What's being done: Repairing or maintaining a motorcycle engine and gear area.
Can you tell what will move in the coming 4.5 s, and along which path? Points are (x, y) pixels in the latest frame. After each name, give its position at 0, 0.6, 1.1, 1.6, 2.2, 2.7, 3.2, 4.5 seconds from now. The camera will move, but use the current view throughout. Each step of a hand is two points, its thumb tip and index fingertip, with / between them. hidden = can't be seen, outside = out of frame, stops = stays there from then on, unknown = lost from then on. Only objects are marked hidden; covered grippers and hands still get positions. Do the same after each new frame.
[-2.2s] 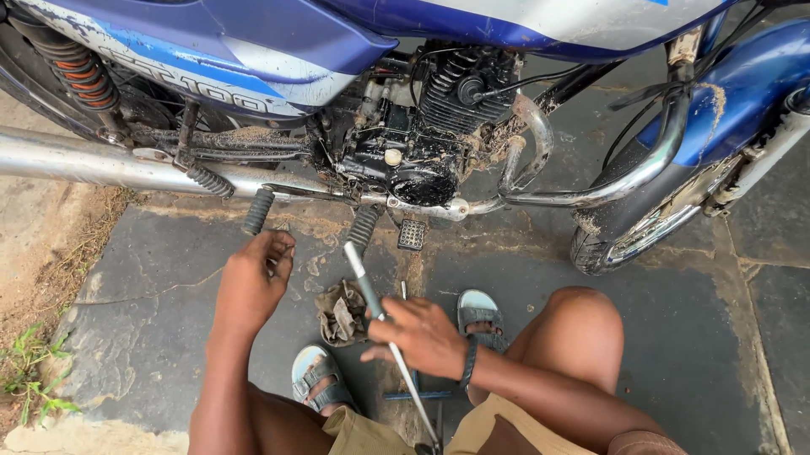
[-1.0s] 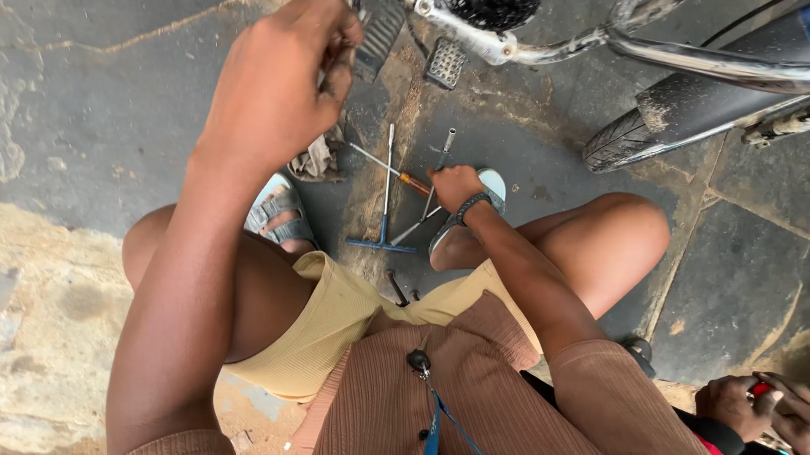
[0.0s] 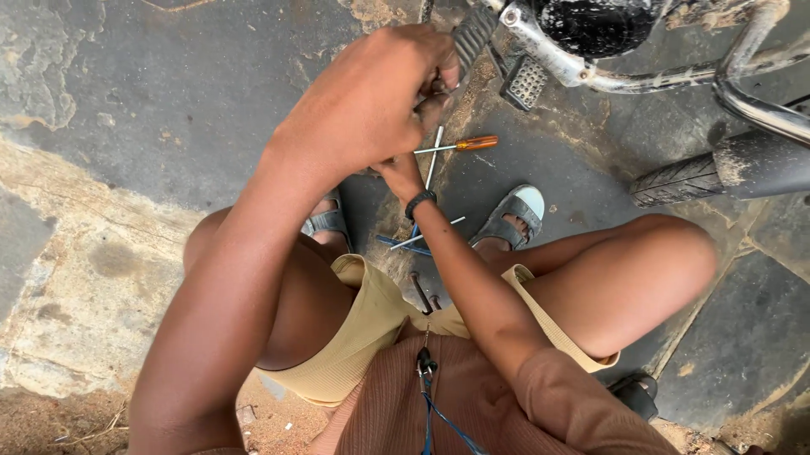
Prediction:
dirty grey rag: hidden hidden (429, 192) (502, 179) (499, 204) (497, 189) (463, 208) (501, 217)
left hand: (419, 101)/(438, 78) (415, 89)/(440, 73) (422, 89)/(430, 80) (487, 132)/(500, 122) (497, 154)/(496, 146) (490, 158)/(484, 161) (492, 178)/(505, 165) (500, 169)/(504, 158)
right hand: (365, 159)/(369, 148) (353, 158)/(362, 142) (497, 192)/(493, 178) (516, 162)/(529, 123) (523, 178)/(535, 162) (518, 174)/(529, 163) (497, 166)/(485, 155) (525, 176)/(528, 165)

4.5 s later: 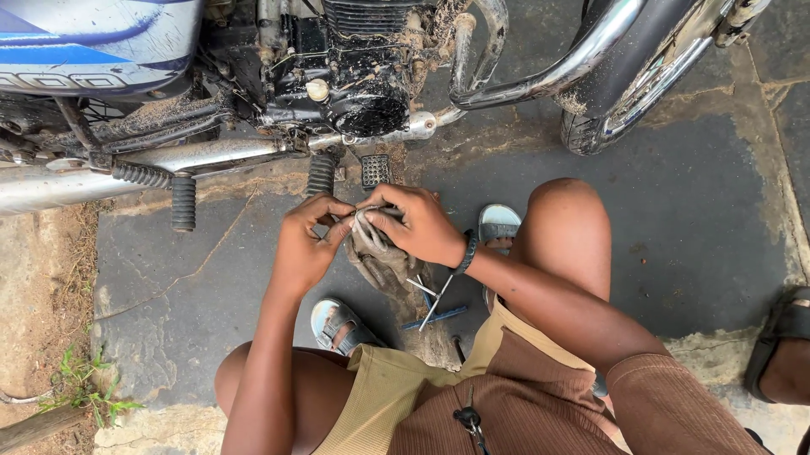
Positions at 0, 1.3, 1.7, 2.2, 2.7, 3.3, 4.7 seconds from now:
dirty grey rag: (380, 253) (375, 247) (371, 241) (370, 240) (376, 257) (380, 240) (385, 249)
left hand: (355, 223)/(353, 215) (354, 224)/(350, 212) (353, 219)/(346, 207) (352, 208)/(345, 210) (362, 215)/(356, 218) (360, 201)/(356, 212) (366, 224)/(365, 212)
right hand: (366, 217)/(367, 207) (371, 214)/(364, 220) (375, 211)/(367, 203) (378, 227)/(364, 209) (385, 225)/(373, 211) (391, 217)/(374, 199) (393, 222)/(377, 199)

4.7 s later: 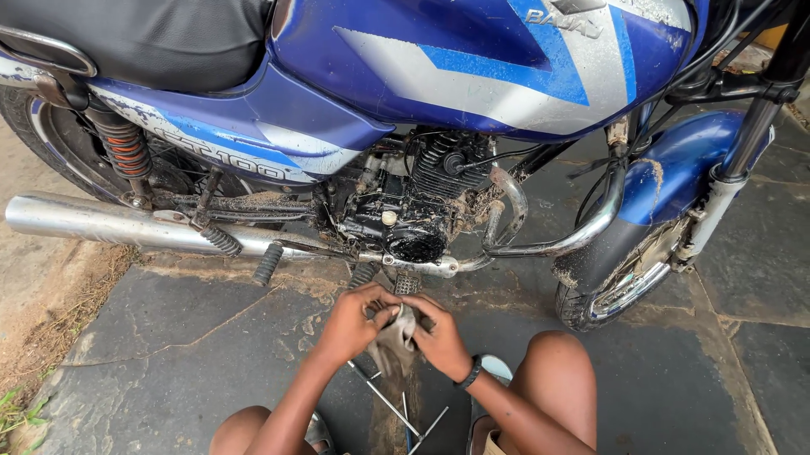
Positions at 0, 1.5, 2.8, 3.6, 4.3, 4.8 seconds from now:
dirty grey rag: (396, 339) (400, 345) (406, 351) (410, 357) (406, 337) (401, 344)

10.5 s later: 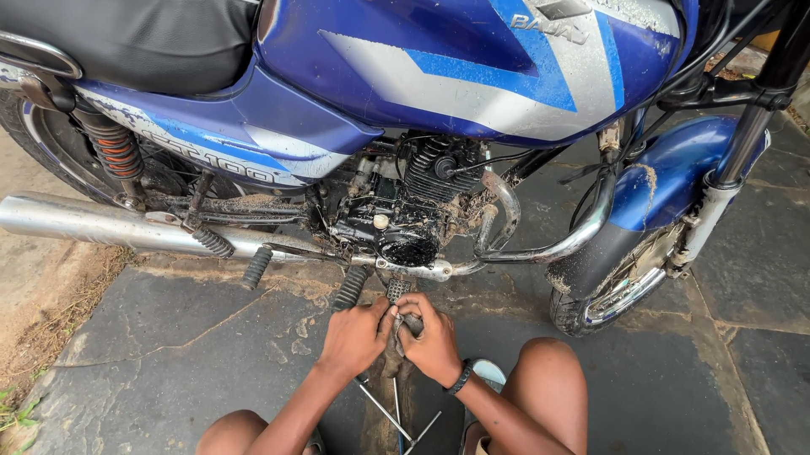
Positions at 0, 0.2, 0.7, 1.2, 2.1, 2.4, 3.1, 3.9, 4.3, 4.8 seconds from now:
dirty grey rag: (396, 349) (396, 349) (390, 358) (398, 348) (386, 362) (387, 360) (405, 351) (402, 343) (399, 353) (403, 346)
small metal bolt: hidden hidden hidden (384, 315) (359, 295) (351, 289) (389, 315) (391, 315) (392, 315) hidden
left hand: (393, 312)/(384, 311) (391, 311)/(382, 315) (388, 309)/(377, 316) (375, 303)/(365, 315) (386, 311)/(381, 308) (350, 276)/(352, 283) (391, 325)/(392, 312) (386, 322)/(393, 310) stops

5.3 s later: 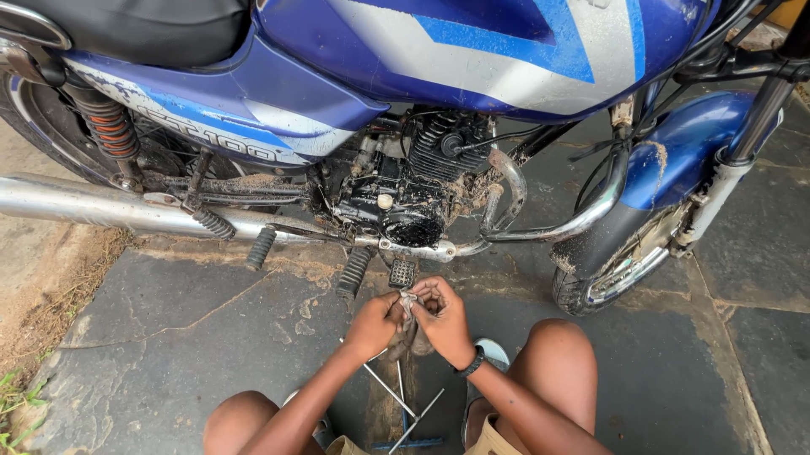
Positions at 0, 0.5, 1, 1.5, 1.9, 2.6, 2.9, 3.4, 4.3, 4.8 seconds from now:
dirty grey rag: (406, 330) (403, 332) (409, 337) (423, 315) (419, 302) (409, 318) (398, 318) (408, 322) (407, 319) (410, 308)
left hand: (402, 307)/(404, 309) (396, 300)/(398, 324) (403, 303)/(407, 323) (402, 297)/(403, 289) (403, 301)/(404, 288) (402, 294)/(406, 287) (394, 286)/(400, 294) (407, 305)/(400, 298) (403, 294)/(407, 291) (402, 300)/(400, 282)
right hand: (410, 305)/(414, 292) (406, 311)/(404, 295) (412, 308)/(414, 298) (443, 283)/(443, 272) (425, 291)/(428, 281) (424, 287)/(430, 272) (428, 289)/(431, 273) (414, 293)/(421, 283) (424, 276)/(422, 273) (421, 268)/(424, 274)

